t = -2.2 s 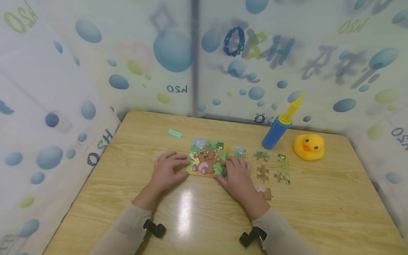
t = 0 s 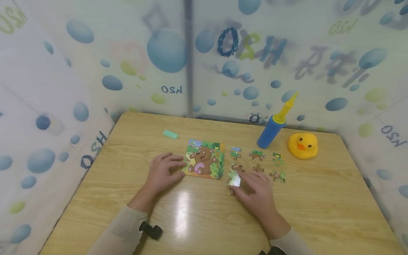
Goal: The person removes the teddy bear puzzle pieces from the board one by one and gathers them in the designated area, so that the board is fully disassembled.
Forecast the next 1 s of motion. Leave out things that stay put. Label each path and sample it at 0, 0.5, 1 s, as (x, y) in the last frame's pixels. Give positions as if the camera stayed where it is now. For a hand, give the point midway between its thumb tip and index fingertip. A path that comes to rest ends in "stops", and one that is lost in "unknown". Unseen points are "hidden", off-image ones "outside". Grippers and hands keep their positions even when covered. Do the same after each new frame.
green leafy corner puzzle piece: (234, 179) (270, 188) (280, 196)
right hand: (231, 181) (267, 191) (278, 199)

